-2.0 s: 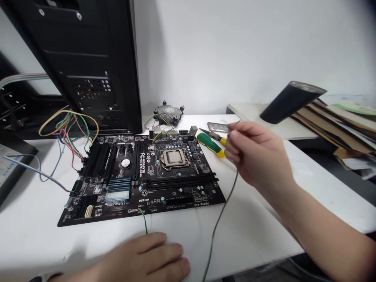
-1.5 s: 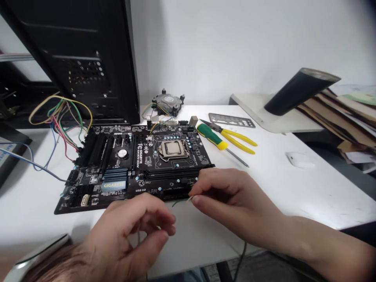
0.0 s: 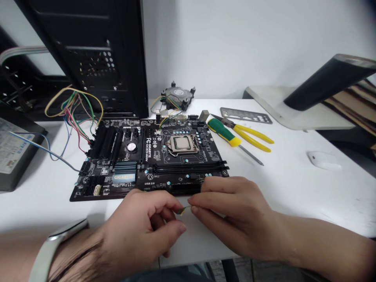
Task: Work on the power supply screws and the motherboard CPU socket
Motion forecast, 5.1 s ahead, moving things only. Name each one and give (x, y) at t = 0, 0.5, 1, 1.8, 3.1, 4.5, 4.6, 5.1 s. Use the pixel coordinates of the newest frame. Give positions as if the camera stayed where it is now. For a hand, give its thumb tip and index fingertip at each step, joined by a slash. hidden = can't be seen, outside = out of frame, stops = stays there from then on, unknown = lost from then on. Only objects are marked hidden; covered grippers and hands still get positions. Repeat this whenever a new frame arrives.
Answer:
thin green wire: (184, 208) (188, 211) (187, 214) (184, 223) (182, 225) (178, 222) (179, 223) (183, 226)
left hand: (183, 226)/(183, 226) (178, 217)/(172, 235) (177, 218)/(168, 236) (176, 221)/(181, 221) (171, 219)/(174, 232) (167, 226)/(178, 219) (167, 222)/(180, 221) (169, 217)/(172, 233)
right hand: (197, 202)/(196, 218) (198, 207)/(191, 215) (198, 208)/(197, 217) (194, 225)/(201, 234) (191, 220)/(183, 228) (192, 215)/(187, 228) (190, 216)/(186, 229) (189, 221)/(185, 233)

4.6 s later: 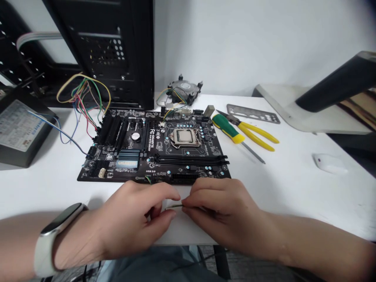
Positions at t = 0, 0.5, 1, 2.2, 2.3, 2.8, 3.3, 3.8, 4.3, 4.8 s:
thin green wire: (176, 206) (179, 209) (179, 207) (176, 214) (176, 214) (176, 212) (176, 209) (176, 206) (175, 205) (176, 209)
left hand: (165, 204)/(177, 205) (167, 199)/(169, 215) (165, 204)/(170, 214) (162, 212)/(166, 223) (163, 215)/(167, 223) (161, 208)/(161, 221) (162, 206)/(162, 217) (165, 209)/(163, 217) (165, 205)/(163, 213) (167, 202)/(162, 219)
right hand: (187, 201)/(182, 212) (186, 205)/(181, 216) (188, 204)/(184, 217) (193, 208)/(187, 220) (193, 207)/(186, 219) (192, 206)/(187, 217) (192, 204)/(186, 213) (191, 202)/(188, 214) (189, 200)/(185, 212) (189, 205)/(185, 216)

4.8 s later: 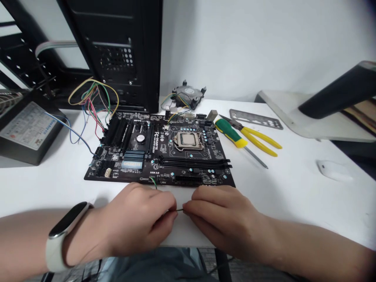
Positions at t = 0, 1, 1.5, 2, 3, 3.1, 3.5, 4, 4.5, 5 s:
thin green wire: (179, 210) (182, 210) (180, 208) (177, 207) (179, 207) (179, 207) (179, 208) (180, 212) (180, 216) (182, 220)
left hand: (171, 203)/(165, 220) (173, 209)/(171, 213) (174, 201)/(169, 212) (171, 203)/(175, 209) (172, 203)/(167, 215) (172, 203)/(167, 215) (173, 204)/(164, 218) (175, 207)/(169, 220) (173, 210)/(169, 224) (175, 212)/(168, 225)
right hand: (193, 207)/(188, 218) (191, 205)/(186, 216) (191, 204)/(186, 214) (191, 204)/(187, 215) (191, 203)/(190, 216) (191, 204)/(189, 217) (191, 204)/(188, 218) (195, 207)/(192, 221) (194, 212)/(190, 226) (196, 214)/(195, 228)

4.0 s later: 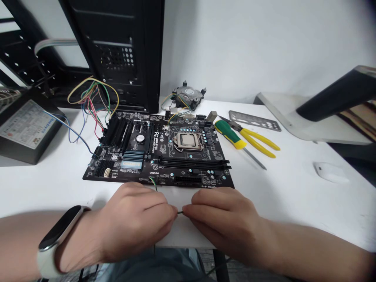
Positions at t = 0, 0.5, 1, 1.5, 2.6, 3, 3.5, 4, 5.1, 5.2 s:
thin green wire: (180, 212) (180, 216) (181, 220) (183, 216) (181, 216) (181, 215) (179, 214) (176, 220) (177, 237) (176, 241)
left hand: (174, 207)/(168, 220) (173, 210)/(168, 224) (174, 212)/(167, 226) (173, 206)/(170, 220) (174, 210)/(165, 221) (173, 207)/(165, 221) (168, 206)/(163, 220) (180, 215)/(165, 220) (171, 236)/(155, 242) (172, 239)/(155, 243)
right hand: (194, 207)/(191, 222) (193, 213)/(190, 226) (196, 215)/(194, 228) (201, 211)/(198, 224) (198, 209)/(191, 219) (197, 211)/(191, 220) (195, 210)/(190, 217) (190, 214)/(191, 224) (193, 234)/(193, 221) (196, 237)/(193, 220)

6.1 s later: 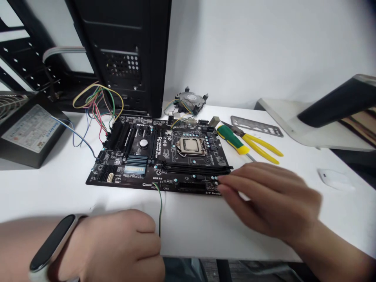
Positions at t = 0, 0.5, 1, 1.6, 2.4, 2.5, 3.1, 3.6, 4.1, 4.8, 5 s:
thin green wire: (160, 215) (153, 257) stops
left hand: (161, 269)/outside (179, 247)/(179, 247) (168, 224)/(182, 221) (163, 210)/(176, 199) (162, 210)/(172, 207) (162, 210)/(172, 207) (161, 211)/(171, 208) (165, 212)/(170, 208) (165, 212)/(172, 208) (144, 207)/(158, 167) (147, 187)/(156, 165)
right hand: (222, 182)/(221, 189) (236, 141)/(233, 143) (223, 146)/(218, 146) (221, 148)/(217, 146) (220, 149)/(217, 150) (220, 149)/(217, 149) (231, 147)/(216, 149) (228, 149)/(218, 152) (227, 145)/(216, 148) (225, 150)/(216, 140) (222, 148)/(215, 136)

